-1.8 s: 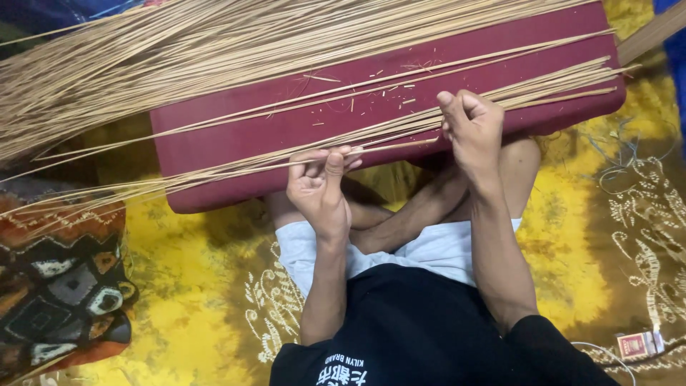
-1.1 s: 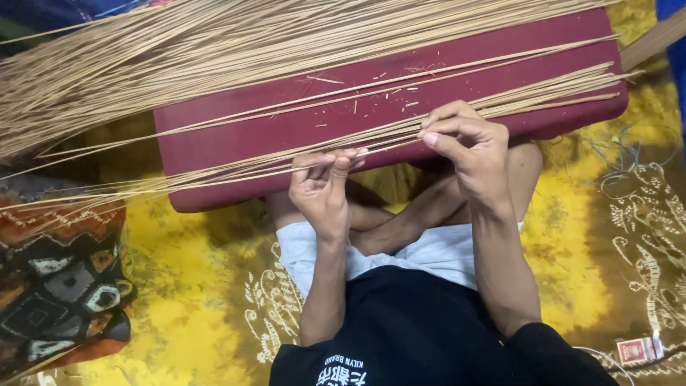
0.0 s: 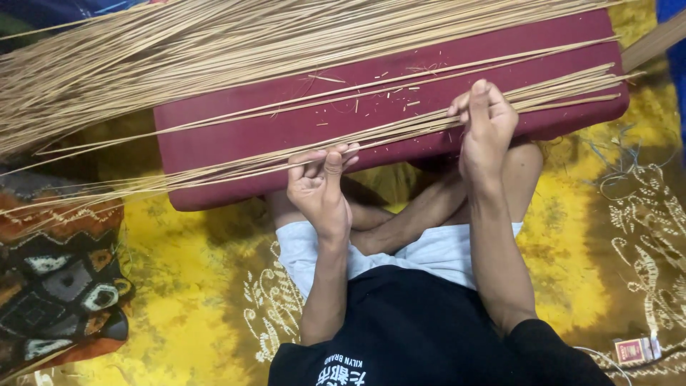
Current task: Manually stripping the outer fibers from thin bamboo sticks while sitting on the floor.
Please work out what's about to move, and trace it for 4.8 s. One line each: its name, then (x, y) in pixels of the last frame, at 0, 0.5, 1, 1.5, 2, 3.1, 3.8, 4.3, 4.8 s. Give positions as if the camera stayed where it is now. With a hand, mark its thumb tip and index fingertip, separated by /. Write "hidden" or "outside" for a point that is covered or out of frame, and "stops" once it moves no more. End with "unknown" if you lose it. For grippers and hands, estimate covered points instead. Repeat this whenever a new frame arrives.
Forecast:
thin bamboo stick: (214, 179) (217, 177) (217, 178) (217, 178) (219, 195) (220, 187) (221, 174) (224, 175) (229, 174)
left hand: (333, 150)/(324, 154) (333, 148)/(323, 152) (346, 152)/(337, 156) (342, 153)/(331, 156) (361, 155)/(350, 160) (359, 153)/(348, 159) (345, 151)/(336, 156) (348, 154)/(337, 157) (353, 154)/(344, 158)
right hand: (485, 83)/(462, 110) (422, 135)/(420, 127) (470, 115)/(460, 122) (445, 141)/(433, 127) (445, 124)/(434, 133) (435, 133)/(437, 129) (453, 144)/(448, 120) (439, 142)/(436, 140) (514, 129)/(454, 168)

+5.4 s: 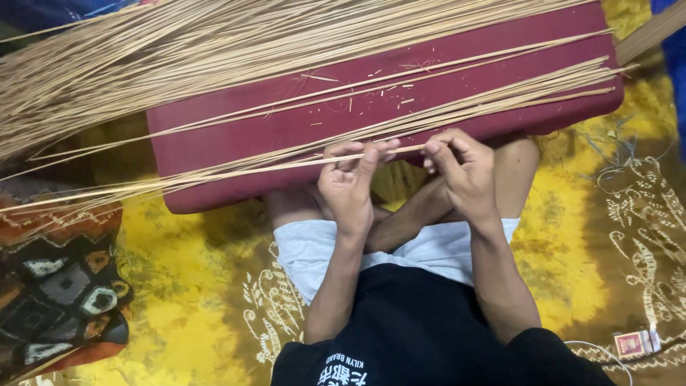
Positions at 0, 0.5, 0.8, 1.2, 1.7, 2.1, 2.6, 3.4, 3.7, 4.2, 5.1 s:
thin bamboo stick: (225, 175) (325, 105) (327, 94) (321, 90) (321, 86) (321, 86) (321, 86) hidden hidden hidden hidden
thin bamboo stick: hidden hidden hidden hidden hidden hidden (360, 48) (386, 136) (395, 151) (402, 153) (438, 147)
left hand: (374, 148)/(361, 147) (173, 145)/(190, 130) (184, 122)/(194, 129) (201, 117)/(193, 119) (239, 105)/(223, 93) (240, 74)/(241, 68) (250, 58)/(263, 48) (265, 146)/(287, 139) (266, 158)/(287, 155) (232, 168)/(254, 161) (332, 165)/(359, 166)
right hand: (426, 140)/(421, 155) (641, 28)/(639, 27) (611, 9)/(618, 6) (610, 14)/(624, 9) (611, 8)/outside (432, 13)/outside (469, 10)/outside (531, 104)/(498, 119) (559, 114)/(539, 112) (439, 150)/(431, 155) (483, 122)/(468, 130)

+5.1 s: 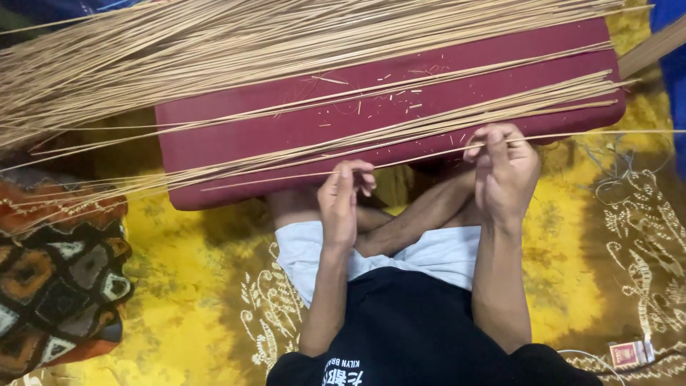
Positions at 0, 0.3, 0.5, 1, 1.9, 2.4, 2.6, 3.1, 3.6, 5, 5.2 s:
thin bamboo stick: (450, 151) (479, 147) (490, 143) (510, 164) (514, 166) (516, 170) (511, 169) (507, 169) (508, 180) (491, 171) (491, 171)
left hand: (344, 166)/(371, 167) (336, 164)/(355, 161) (337, 168)/(354, 165) (357, 173)/(373, 171) (358, 181)/(370, 189) (366, 178)/(375, 187) (372, 181)/(377, 182) (384, 174)/(382, 172) (388, 173)/(388, 174) (373, 182)/(385, 195) (390, 181)/(392, 181)
right hand: (496, 127)/(480, 135) (464, 137)/(455, 148) (470, 135)/(457, 144) (425, 165)/(420, 170) (427, 169)/(419, 176) (407, 180)/(403, 183) (414, 175)/(407, 177) (403, 179)/(404, 176) (393, 176)/(397, 177) (420, 174)/(416, 177) (416, 177)/(412, 180)

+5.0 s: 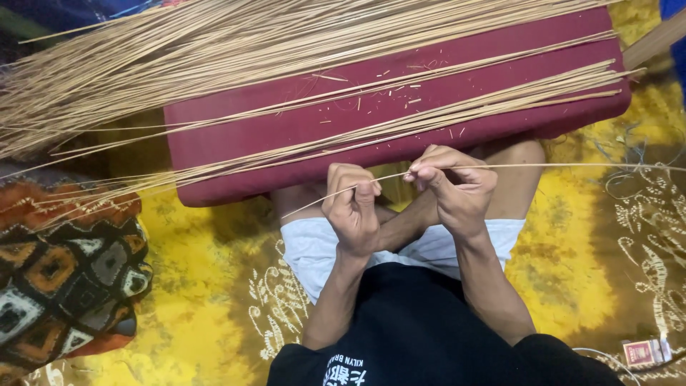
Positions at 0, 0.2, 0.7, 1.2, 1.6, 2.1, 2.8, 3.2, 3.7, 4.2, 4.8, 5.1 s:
thin bamboo stick: (488, 166) (487, 166) (479, 172) (474, 165) (475, 169) (464, 168) (458, 170) (452, 172) (444, 171) (447, 168) (454, 174) (456, 185)
left hand: (368, 178)/(381, 192) (385, 177)/(387, 178) (383, 174)/(384, 177) (370, 174)/(374, 177) (372, 172)/(376, 176) (384, 178)/(382, 175) (374, 177)/(380, 179) (383, 181)/(391, 178) (375, 174)/(385, 182) (392, 175)/(392, 180) (372, 173)/(377, 180) (372, 173)/(378, 183)
right hand: (416, 170)/(413, 173) (412, 173)/(409, 176) (391, 178)/(395, 179) (390, 182)/(389, 186) (405, 175)/(400, 173) (413, 168)/(406, 173) (430, 170)/(421, 175) (420, 174)/(411, 178) (410, 171)/(404, 178) (412, 169)/(406, 173) (393, 181)/(390, 178) (397, 183)/(397, 182)

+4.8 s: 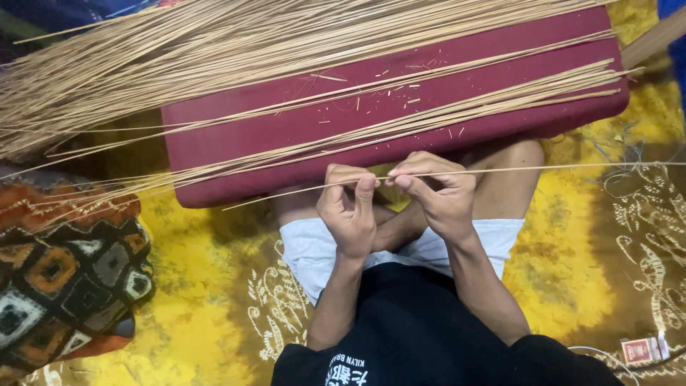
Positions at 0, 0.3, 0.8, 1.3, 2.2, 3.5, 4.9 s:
thin bamboo stick: (452, 173) (455, 184) (445, 167) (446, 172) (406, 176) (387, 186) (388, 164)
left hand: (371, 172)/(375, 179) (371, 172)/(376, 182) (365, 172)/(369, 175) (371, 178)/(379, 183) (357, 181)/(370, 181) (323, 202)/(344, 197) (318, 176)/(344, 191)
right hand: (392, 179)/(389, 177) (396, 182)/(395, 180) (446, 162)/(427, 170) (420, 170)/(409, 181) (418, 167)/(404, 176) (422, 172)/(406, 179) (431, 148)/(413, 158)

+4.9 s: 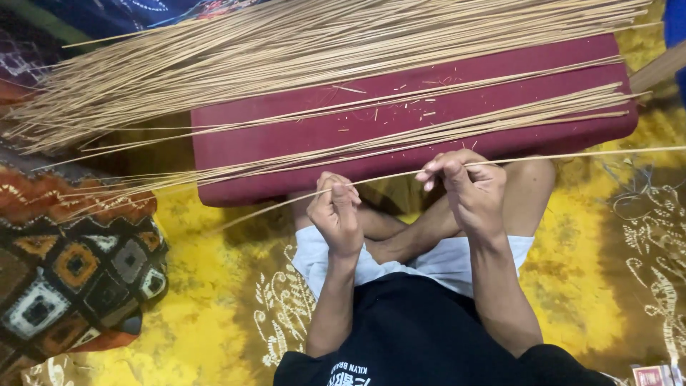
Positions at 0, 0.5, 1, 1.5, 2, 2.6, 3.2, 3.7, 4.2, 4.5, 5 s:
thin bamboo stick: (407, 174) (389, 176) (387, 173) (383, 173) (387, 173) (391, 174) (386, 177) (382, 184) (374, 183) (371, 184) (373, 177)
left hand: (340, 182)/(363, 198) (374, 176)/(385, 172) (364, 172)/(374, 173) (362, 172)/(377, 172) (352, 171)/(373, 175) (364, 167)/(382, 175) (358, 174)/(372, 164) (343, 178)/(368, 189) (366, 178)/(384, 182) (367, 178)/(384, 184) (363, 173)/(378, 176)
right hand: (449, 160)/(431, 170) (434, 165)/(419, 174) (442, 162)/(428, 170) (441, 160)/(428, 168) (449, 160)/(431, 165) (430, 168)/(416, 174) (433, 167)/(416, 174) (418, 187)/(410, 186) (438, 169)/(424, 175) (430, 174)/(418, 180) (433, 176)/(425, 175)

